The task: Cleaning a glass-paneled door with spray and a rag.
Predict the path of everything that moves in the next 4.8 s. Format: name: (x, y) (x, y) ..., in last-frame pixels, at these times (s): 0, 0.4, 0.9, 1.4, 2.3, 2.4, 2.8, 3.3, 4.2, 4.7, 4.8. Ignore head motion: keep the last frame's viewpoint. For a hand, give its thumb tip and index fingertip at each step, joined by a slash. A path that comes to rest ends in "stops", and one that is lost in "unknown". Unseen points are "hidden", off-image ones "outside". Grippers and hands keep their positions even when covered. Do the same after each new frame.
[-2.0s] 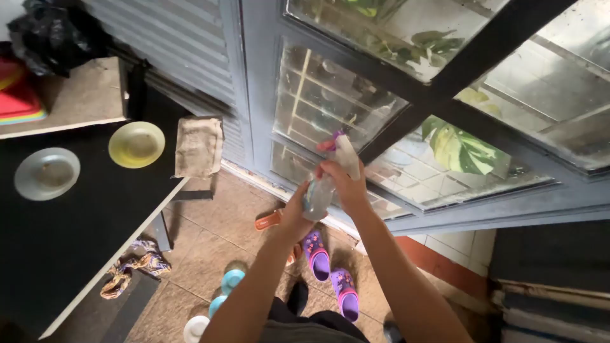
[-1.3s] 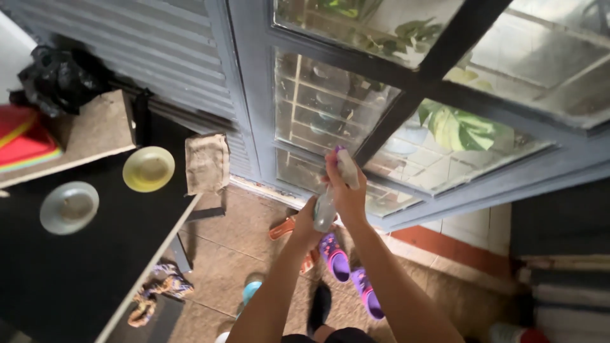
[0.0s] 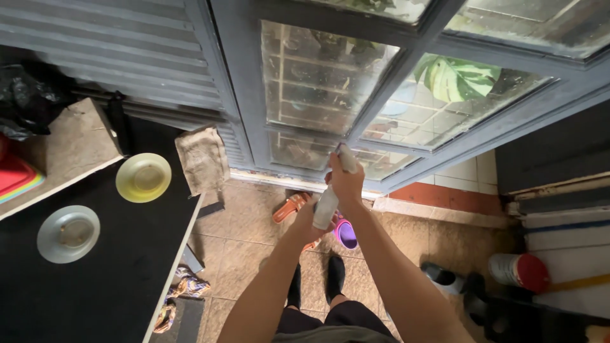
translucent spray bottle with purple nozzle: (333, 191) (328, 167) (406, 199) (458, 224) (398, 222) (387, 221) (349, 217) (332, 204) (341, 187) (369, 183) (379, 185)
left hand: (320, 198)/(333, 204) (317, 177)/(325, 174) (388, 199)/(403, 206) (437, 220)/(452, 230) (379, 227)/(392, 233) (370, 225)/(382, 233) (342, 220)/(351, 219) (308, 210)/(315, 200) (326, 190)/(321, 187) (357, 182)/(351, 174) (367, 184)/(361, 176)
right hand: (332, 155)/(332, 159) (328, 128)/(328, 131) (418, 164)/(421, 159) (481, 186)/(479, 183) (408, 189)/(407, 188) (392, 188)/(396, 179) (338, 199)/(343, 192) (310, 204)/(312, 189) (322, 192)/(322, 177) (350, 184)/(355, 169) (358, 186)/(365, 171)

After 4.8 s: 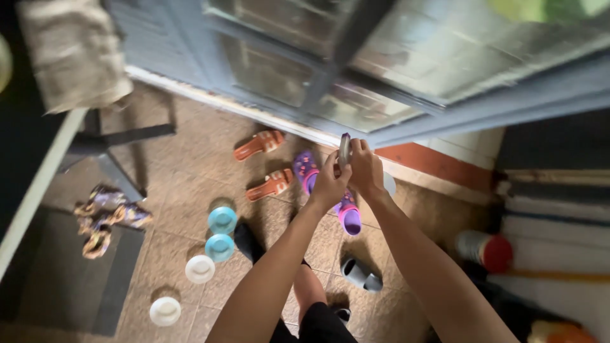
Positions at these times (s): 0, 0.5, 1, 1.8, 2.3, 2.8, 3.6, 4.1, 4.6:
translucent spray bottle with purple nozzle: (365, 170) (383, 179) (384, 176) (335, 201) outside outside outside stops
beige cloth rag: (76, 53) (76, 53) (76, 53) (76, 53) (76, 53) (76, 53) (105, 98) (218, 179) (321, 181)
left hand: (350, 166)/(343, 151) (367, 175)/(358, 165) (368, 174)/(362, 161) (328, 198)/(321, 178) (60, 244)/outside outside (60, 278)/(36, 264) (130, 128)/(215, 160) (291, 181)/(301, 126)
right hand: (337, 165)/(352, 146) (356, 177)/(363, 161) (354, 170)/(368, 155) (312, 176)/(319, 157) outside outside (108, 104)/(124, 91) (261, 218)/(237, 200) (361, 259)/(382, 148)

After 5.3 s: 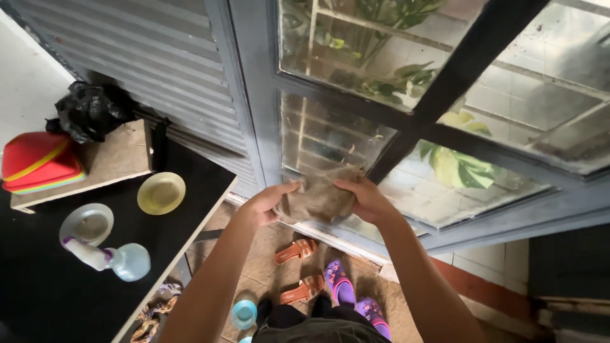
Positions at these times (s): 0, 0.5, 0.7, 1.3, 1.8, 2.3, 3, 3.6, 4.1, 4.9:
beige cloth rag: (321, 196) (315, 190) (318, 186) (335, 144) (330, 168) (346, 137) (348, 146) (346, 146) (345, 148) (341, 160)
left hand: (296, 183)/(301, 190) (294, 180)/(283, 162) (297, 190)/(298, 163) (323, 150)/(306, 118) (308, 163)/(325, 151) (315, 140)/(331, 121) (327, 140)/(329, 136) (323, 151)/(334, 130) (319, 159)/(329, 139) (319, 168)/(326, 152)
right hand: (338, 181)/(335, 175) (338, 183)/(350, 168) (337, 189)/(342, 166) (367, 146)/(376, 135) (338, 192)/(339, 166) (363, 162)/(362, 135) (365, 154)/(366, 136) (361, 162)/(358, 140) (358, 166)/(355, 149) (352, 178)/(349, 158)

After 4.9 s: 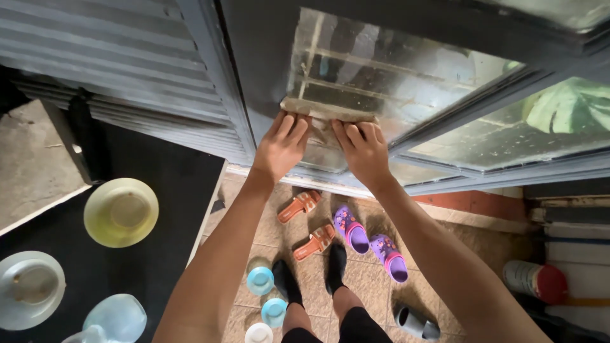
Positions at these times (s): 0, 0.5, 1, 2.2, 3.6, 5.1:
beige cloth rag: (325, 123) (314, 136) (309, 146) (327, 178) (417, 121) (380, 143)
left hand: (302, 137)/(306, 117) (292, 152)/(294, 143) (287, 157)/(290, 147) (306, 181)/(311, 173) (385, 121)/(407, 100) (354, 152)/(364, 133)
right hand: (341, 140)/(334, 118) (330, 154)/(323, 134) (325, 162)/(318, 143) (346, 188)/(344, 176) (438, 139)/(448, 107) (404, 164)/(404, 135)

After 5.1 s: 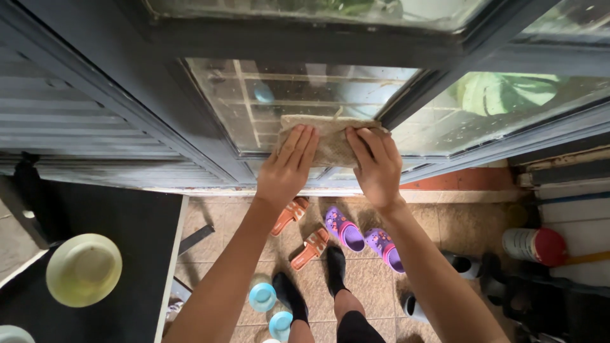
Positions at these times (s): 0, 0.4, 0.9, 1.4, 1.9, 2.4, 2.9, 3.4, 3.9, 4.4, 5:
beige cloth rag: (331, 139) (324, 141) (309, 149) (300, 155) (295, 152) (299, 164) (284, 204) (291, 165) (286, 162) (286, 161) (310, 124)
left hand: (308, 151)/(314, 132) (302, 155)/(308, 135) (290, 164)/(295, 143) (280, 170)/(286, 149) (278, 167)/(284, 145) (281, 178)/(287, 158) (288, 174)/(302, 161) (279, 163)/(281, 158) (268, 160)/(264, 155) (271, 155)/(267, 149) (286, 115)/(282, 108)
right hand: (358, 156)/(349, 128) (354, 159)/(339, 134) (336, 155)/(321, 140) (325, 166)/(313, 147) (324, 162)/(309, 143) (324, 175)/(309, 156) (284, 191)/(290, 182) (307, 158)/(295, 156) (312, 155)/(311, 151) (313, 155)/(309, 153) (352, 115)/(350, 112)

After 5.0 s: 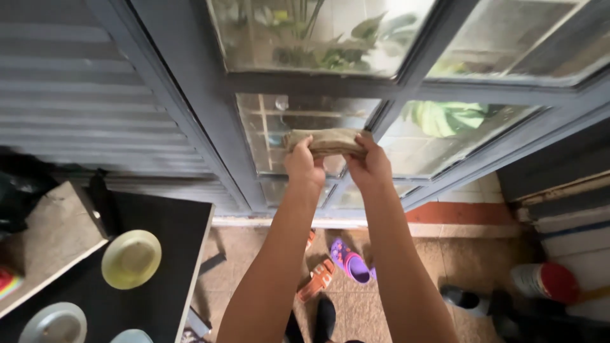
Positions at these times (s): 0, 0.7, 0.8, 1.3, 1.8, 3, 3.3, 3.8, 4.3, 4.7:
beige cloth rag: (328, 143) (322, 139) (312, 158) (293, 190) (297, 188) (284, 160) (268, 154) (255, 155) (247, 145) (294, 145)
left hand: (309, 135)/(306, 131) (298, 138)/(297, 131) (291, 156)/(288, 147) (274, 187)/(273, 183) (278, 184)/(278, 178) (252, 153)/(250, 147) (235, 147)/(235, 139) (230, 149)/(232, 154) (251, 145)/(248, 155) (312, 157)/(278, 140)
right hand: (361, 135)/(359, 134) (357, 140)/(353, 133) (344, 156)/(339, 152) (316, 187)/(312, 187) (318, 186)/(315, 185) (316, 156)/(314, 156) (305, 147)/(304, 140) (282, 163)/(272, 159) (279, 161)/(272, 158) (323, 176)/(313, 154)

